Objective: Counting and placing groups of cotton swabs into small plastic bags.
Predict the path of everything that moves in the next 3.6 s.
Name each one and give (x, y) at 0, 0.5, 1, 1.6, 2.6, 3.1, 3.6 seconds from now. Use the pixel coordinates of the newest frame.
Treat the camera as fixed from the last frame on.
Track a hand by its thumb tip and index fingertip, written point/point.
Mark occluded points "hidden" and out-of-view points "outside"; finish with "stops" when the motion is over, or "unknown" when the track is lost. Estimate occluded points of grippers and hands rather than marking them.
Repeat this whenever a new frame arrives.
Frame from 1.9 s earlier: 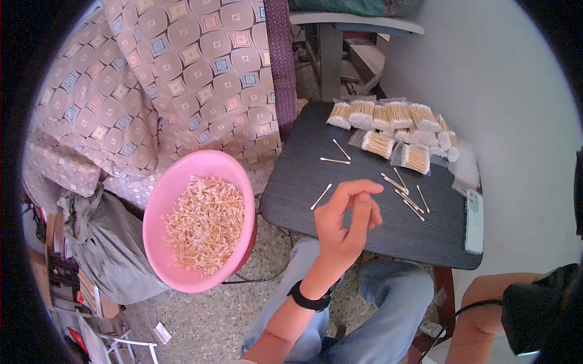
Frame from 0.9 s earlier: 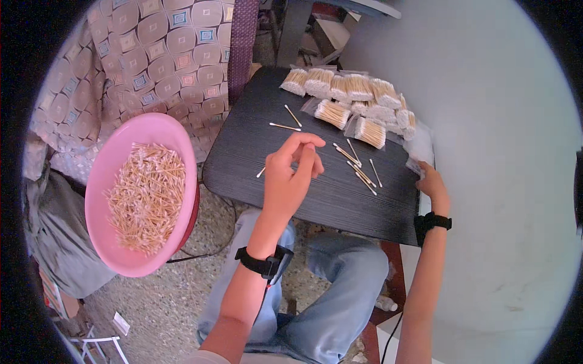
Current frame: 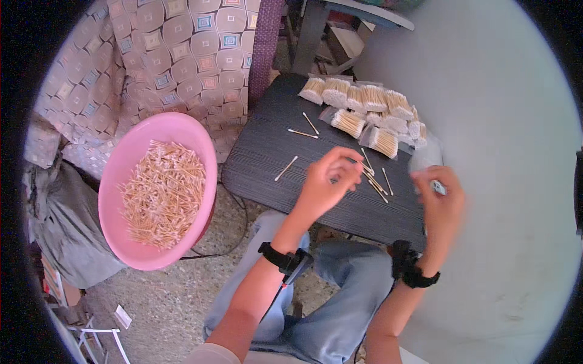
small clear plastic bag: (423, 162) (385, 166) (378, 168) (376, 170) (372, 170) (364, 170) (377, 173)
left hand: (355, 166)/(358, 160) (361, 176)/(363, 166) (363, 186)/(365, 170) (357, 179)/(353, 178) (355, 178)/(353, 172) (368, 197)/(364, 188) (370, 192)/(358, 190)
right hand: (419, 176)/(425, 176) (371, 186)/(374, 181) (378, 182)/(381, 177) (374, 185)/(381, 179) (382, 187)/(388, 183) (386, 187)/(390, 180) (388, 186)/(394, 180)

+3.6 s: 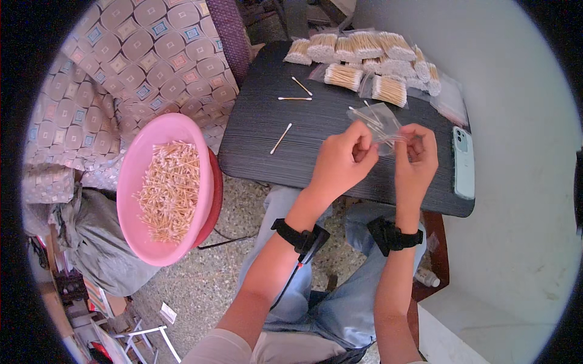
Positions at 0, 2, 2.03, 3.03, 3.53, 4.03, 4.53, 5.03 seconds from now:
small clear plastic bag: (376, 125) (333, 112) (333, 112) (343, 105) stops
small bunch of cotton swabs: (373, 122) (368, 126) (369, 126) (363, 141) (368, 151) (374, 163) (369, 149) (364, 139)
left hand: (376, 148)/(361, 149) (329, 133)/(323, 130) (330, 134)/(324, 130) (361, 124)/(352, 108) (362, 127)/(366, 127) (370, 145)/(377, 135) (368, 139)/(372, 137) (362, 133)/(365, 132)
right hand: (398, 139)/(403, 131) (377, 136)/(381, 137) (378, 136)/(382, 137) (369, 146)/(371, 143) (357, 151)/(352, 143) (374, 146)/(373, 128) (375, 138)/(369, 135) (381, 130)/(370, 138)

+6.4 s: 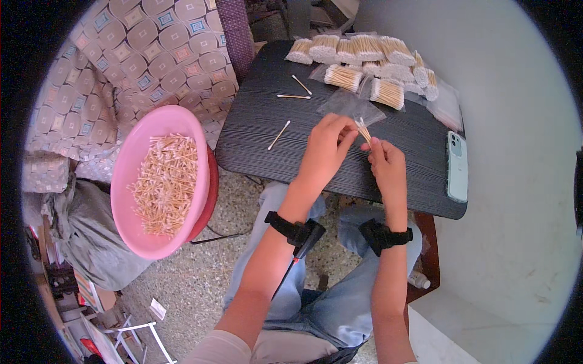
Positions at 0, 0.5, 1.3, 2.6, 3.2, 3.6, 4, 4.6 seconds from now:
small clear plastic bag: (351, 108) (362, 110) (351, 110) (322, 95) (336, 99) (345, 101) (336, 103) (326, 109)
small bunch of cotton swabs: (365, 133) (369, 127) (364, 123) (359, 131) (362, 132) (360, 130) (350, 123) (341, 121)
left hand: (354, 135)/(352, 130) (362, 144)/(361, 137) (355, 125)/(358, 120) (329, 107)/(332, 112) (344, 114)/(345, 115) (351, 117)/(350, 111) (351, 118)/(350, 117) (344, 116)/(343, 112)
right hand: (372, 141)/(365, 153) (378, 132)/(368, 134) (374, 131)/(363, 133) (372, 137)/(358, 142) (375, 137)/(358, 142) (368, 134)/(362, 133) (369, 132)/(376, 123) (370, 132)/(366, 112)

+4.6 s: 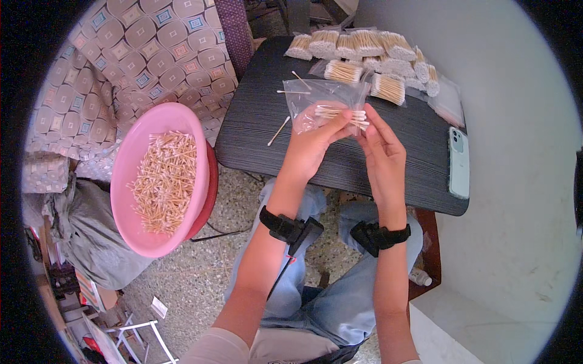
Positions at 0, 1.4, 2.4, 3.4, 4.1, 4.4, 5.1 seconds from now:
small clear plastic bag: (326, 104) (360, 123) (359, 131) (359, 131) (350, 142) (345, 133) (337, 133)
small bunch of cotton swabs: (342, 116) (354, 134) (357, 142) (357, 142) (345, 153) (338, 143) (333, 144)
left hand: (344, 111)/(344, 107) (342, 122)/(341, 103) (411, 249)/(407, 226) (406, 217)/(401, 215) (338, 134)/(341, 120) (312, 119)/(315, 103) (294, 99)/(298, 77)
right hand: (371, 127)/(367, 107) (377, 127)/(374, 123) (454, 123)/(458, 113) (407, 123)/(405, 118) (368, 143)/(379, 122) (367, 147)/(376, 130) (368, 143)/(369, 134)

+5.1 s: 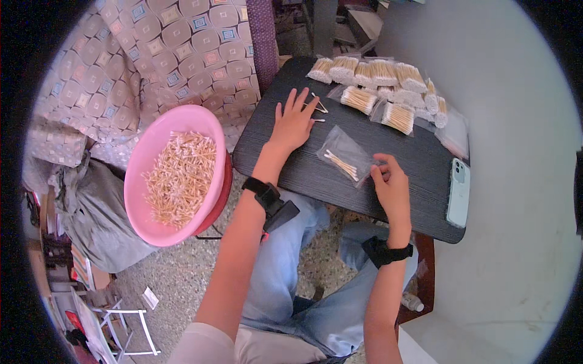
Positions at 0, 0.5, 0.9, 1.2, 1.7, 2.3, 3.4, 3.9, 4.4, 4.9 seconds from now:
small bunch of cotton swabs: (342, 165) (341, 164) (343, 165) hidden hidden hidden (339, 160) (335, 159) (330, 156) (327, 154)
three cotton swabs: (318, 109) (312, 116) (336, 111) (377, 152) (376, 168) (390, 186) (369, 175) hidden hidden hidden
left hand: (311, 118)/(317, 98) (308, 115)/(307, 113) (335, 112)/(335, 113) (378, 157)/(378, 153) (375, 169)/(373, 161) (366, 178)/(359, 167) (366, 171)/(364, 160) (367, 166)/(364, 161) (365, 163)/(361, 160) (364, 160)/(362, 141)
right hand: (374, 167)/(376, 159) (373, 170)/(374, 162) (382, 160)/(383, 150) (383, 155)/(383, 144) (385, 172)/(381, 170) (402, 191)/(400, 193) (372, 169)/(370, 169) (371, 171)/(372, 167) (365, 170)/(364, 164) (381, 163)/(383, 155)

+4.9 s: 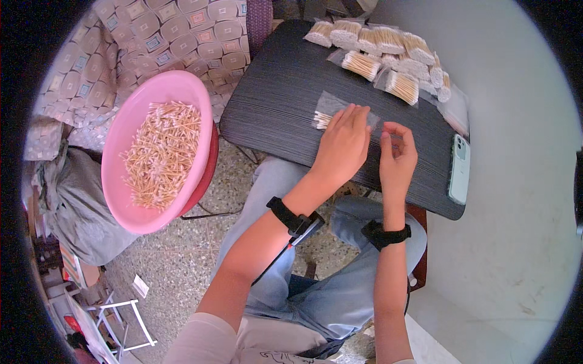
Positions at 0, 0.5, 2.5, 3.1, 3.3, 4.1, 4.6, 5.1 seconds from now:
small clear plastic bag: (344, 114) (356, 124) (343, 116) (343, 116) (343, 116) (356, 117) (364, 121) (368, 125)
small bunch of cotton swabs: (325, 121) (352, 129) (339, 123) (339, 123) (339, 123) (352, 124) (358, 127) (363, 131)
large handful of cotton swabs: hidden hidden hidden (161, 134) (157, 131) (144, 104) (309, 67) (337, 91)
left hand: (367, 129)/(365, 109) (323, 130)/(330, 100) (189, 161)/(178, 143) (172, 142)/(164, 133) (166, 136)/(154, 139) (150, 107)/(151, 106) (321, 73)/(305, 71) (334, 99)/(335, 75)
right hand: (385, 133)/(387, 125) (368, 130)/(372, 118) (378, 128)/(376, 125) (378, 130)/(375, 129) (377, 130)/(374, 128) (367, 135)/(363, 121) (374, 137)/(371, 126) (377, 140)/(374, 131)

